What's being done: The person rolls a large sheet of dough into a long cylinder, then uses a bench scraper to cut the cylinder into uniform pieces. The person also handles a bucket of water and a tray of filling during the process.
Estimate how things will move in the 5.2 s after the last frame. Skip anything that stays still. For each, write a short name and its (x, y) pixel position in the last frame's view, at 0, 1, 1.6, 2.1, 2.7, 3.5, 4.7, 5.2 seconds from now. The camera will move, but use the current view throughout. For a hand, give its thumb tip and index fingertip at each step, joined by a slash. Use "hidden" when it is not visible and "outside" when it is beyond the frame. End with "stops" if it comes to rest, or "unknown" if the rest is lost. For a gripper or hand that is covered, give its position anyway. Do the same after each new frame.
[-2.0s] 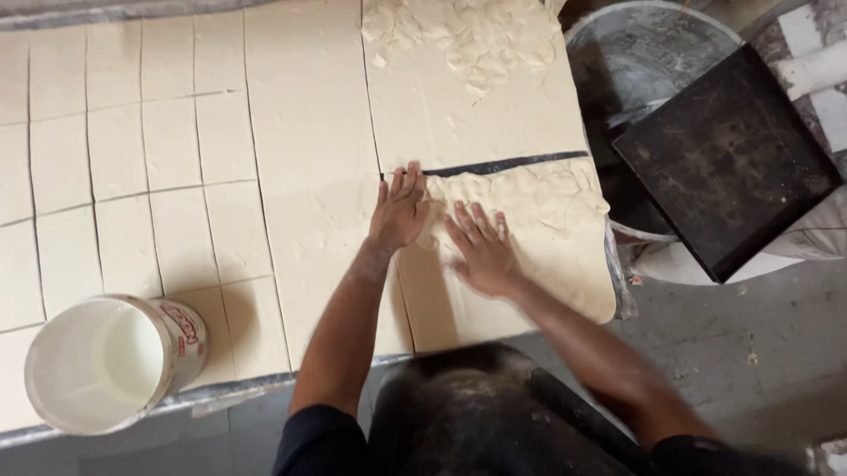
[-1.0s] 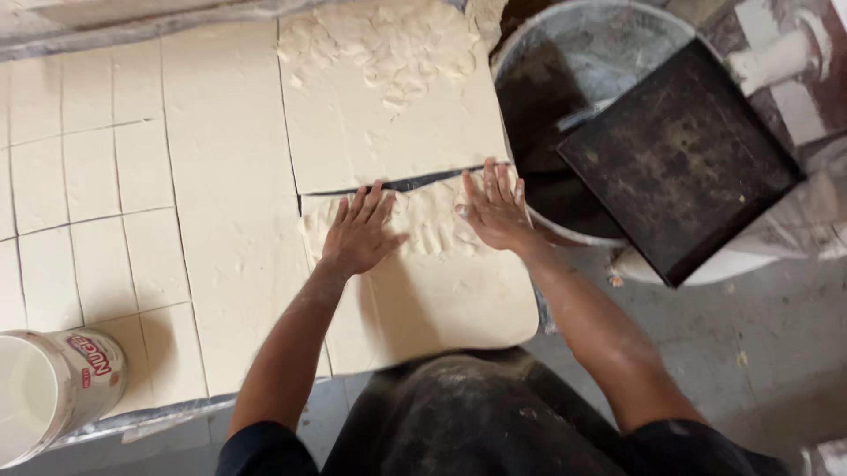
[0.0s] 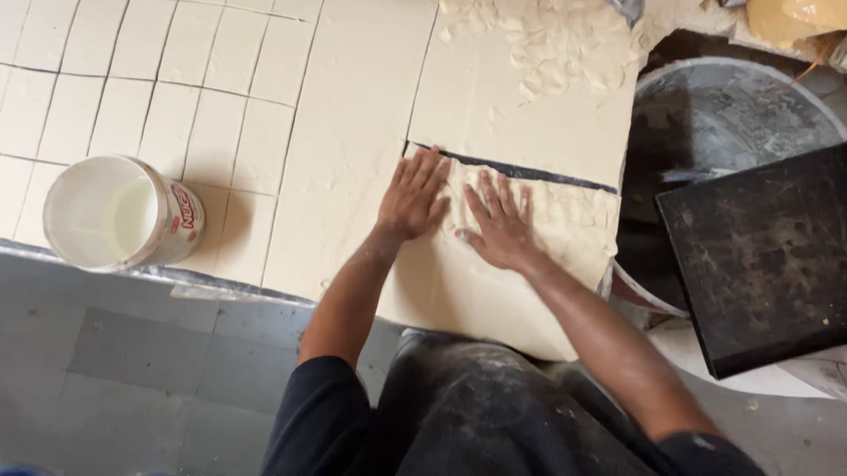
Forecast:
white plastic bucket: (119, 216) (119, 216) (119, 216) (119, 216) (119, 216) (119, 216) (194, 252) (149, 254)
left hand: (445, 197)/(443, 157) (405, 164)/(410, 161) (453, 175)/(457, 160) (550, 228)/(560, 213) (555, 241)/(576, 201) (518, 221)/(515, 178) (160, 307)/(171, 310) (110, 332)/(110, 316)
right hand: (470, 217)/(474, 176) (416, 209)/(428, 165) (459, 241)/(467, 221) (526, 262)/(536, 239) (573, 241)/(589, 211) (546, 189)/(559, 149) (396, 286)/(396, 258) (359, 295)/(355, 270)

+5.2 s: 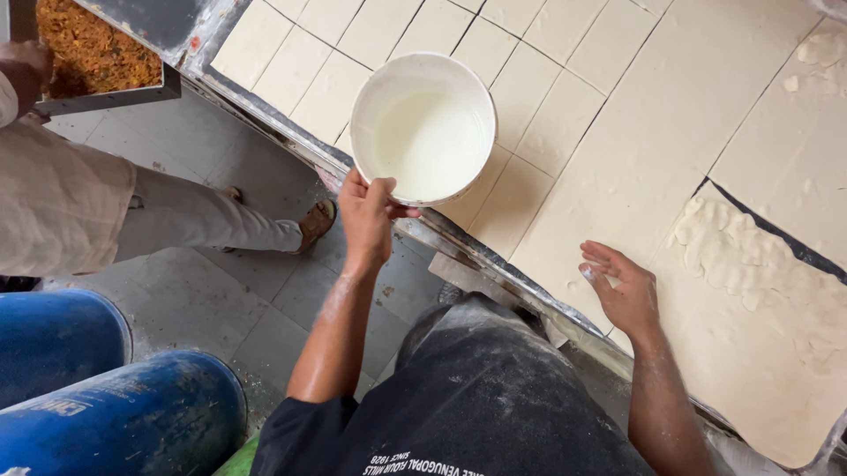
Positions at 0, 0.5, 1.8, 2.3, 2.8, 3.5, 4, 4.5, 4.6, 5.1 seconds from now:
white plastic bucket: (423, 130) (450, 201) (563, 246) (540, 216) (522, 234) (468, 224) (445, 212) (442, 209) (439, 207) (345, 213)
left hand: (387, 181)/(386, 167) (396, 233)/(394, 222) (524, 261)/(527, 253) (528, 251)/(532, 235) (512, 256)/(522, 240) (445, 247)/(450, 229) (407, 227)/(417, 211) (405, 224)/(415, 212) (402, 223)/(412, 211) (320, 249)/(320, 231)
right hand: (585, 269)/(589, 244) (567, 248)/(569, 224) outside (705, 386)/(703, 423) outside (746, 201)/(738, 222) (592, 337)/(587, 343) (821, 402)/(811, 405) (841, 377)/outside (660, 278)/(714, 265)

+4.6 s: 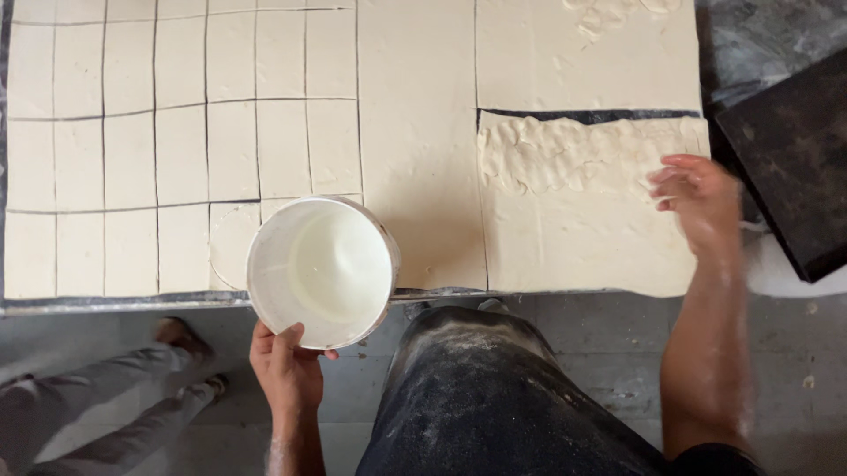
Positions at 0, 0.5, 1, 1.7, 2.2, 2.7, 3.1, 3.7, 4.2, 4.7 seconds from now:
white plastic bucket: (323, 274) (238, 346) (242, 350) (232, 350) (269, 344) (357, 316) (401, 260) (397, 247) (388, 226) (428, 188)
long plain dough strip: (418, 119) (418, 119) (418, 119) (423, 113) (415, 92) (405, 68) (396, 44) stops
left hand: (293, 324)/(294, 305) (240, 407)/(228, 390) (244, 411)/(234, 396) (234, 408)/(226, 388) (255, 402)/(250, 376) (334, 366)/(331, 346) (373, 302)/(370, 294) (363, 276)/(364, 280) (356, 260)/(356, 261) (440, 274)/(434, 271)
right hand: (681, 169)/(690, 166) (528, 189)/(554, 149) (449, 272)/(447, 263) (430, 286)/(424, 280) (415, 242)/(414, 244) unknown

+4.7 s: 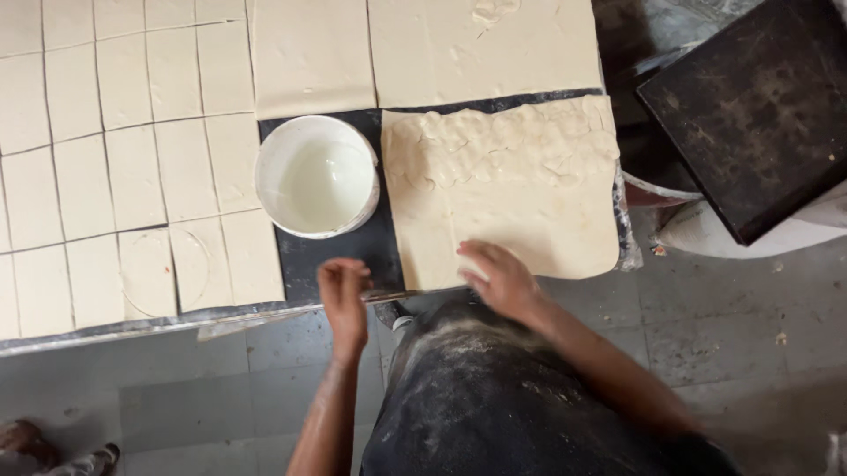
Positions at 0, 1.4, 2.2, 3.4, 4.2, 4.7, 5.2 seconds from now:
left hand: (353, 263)/(351, 262) (371, 331)/(372, 312) (480, 273)/(452, 226) (480, 312)/(455, 269) (429, 289)/(437, 267) (433, 285)/(441, 267) (467, 304)/(472, 274)
right hand: (460, 276)/(457, 251) (423, 281)/(445, 238) (548, 149)/(583, 120) (417, 184)/(415, 140) (461, 295)/(461, 256) (449, 320)/(460, 271) (497, 294)/(507, 257)

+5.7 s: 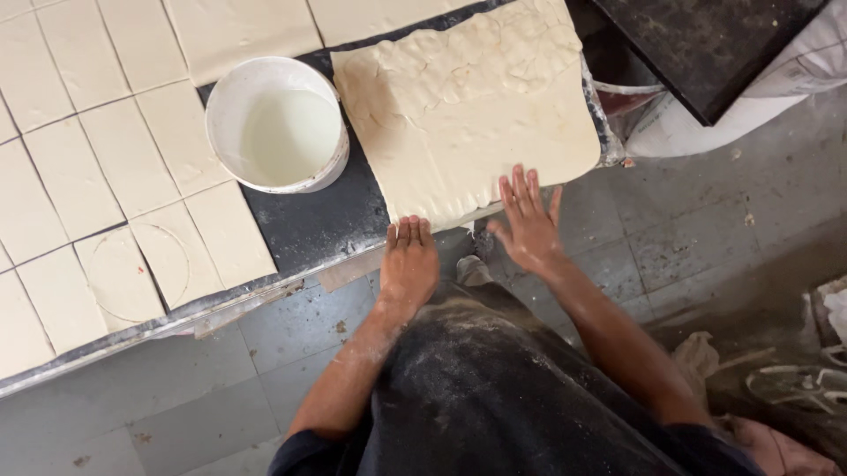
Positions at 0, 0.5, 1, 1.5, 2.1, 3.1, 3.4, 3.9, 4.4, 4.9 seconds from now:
dough sheet with pressed-in scraps: (467, 112) (467, 112) (467, 112) (467, 112) (467, 112) (486, 111) (478, 109) (481, 118) stops
left hand: (425, 249)/(420, 217) (430, 251)/(422, 216) (434, 257)/(423, 224) (434, 259)/(422, 221) (385, 257)/(386, 231) (399, 166)/(397, 152) (379, 125)/(352, 82) (401, 125)/(369, 93) (410, 124)/(377, 84) (417, 121)/(389, 80)
right hand: (495, 212)/(508, 167) (550, 190)/(560, 156) (581, 174)/(593, 146) (492, 221)/(519, 182) (415, 258)/(409, 204) (351, 80)/(352, 70) (364, 79)/(360, 72) (386, 85)/(392, 81) (401, 78)/(397, 72) (410, 76)/(411, 73)

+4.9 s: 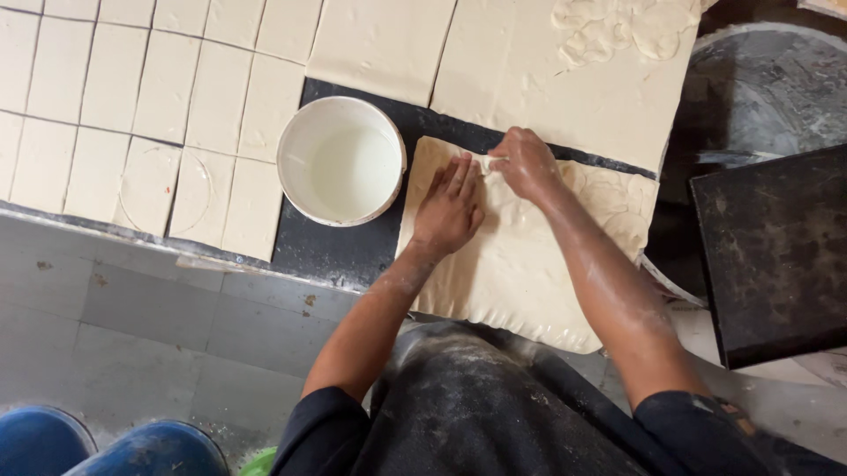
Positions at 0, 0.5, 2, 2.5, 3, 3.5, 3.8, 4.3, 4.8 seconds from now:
dough sheet with pressed-in scraps: (529, 245) (520, 240) (512, 242) (505, 243) (494, 243) (499, 242) (498, 251) stops
left hand: (476, 209)/(472, 162) (482, 210)/(482, 161) (535, 233)/(536, 186) (549, 249)/(547, 186) (560, 244)/(566, 189) (562, 247)/(574, 195) (576, 243)/(586, 200) (576, 249)/(600, 208) (610, 218)/(630, 166)
right hand: (494, 162)/(496, 157) (507, 167)/(512, 162) (563, 180)/(561, 175) (575, 183)/(570, 176) (583, 187)/(589, 176) (610, 200)/(608, 196) (617, 222)/(616, 211) (629, 233)/(639, 219) (616, 222)/(639, 195)

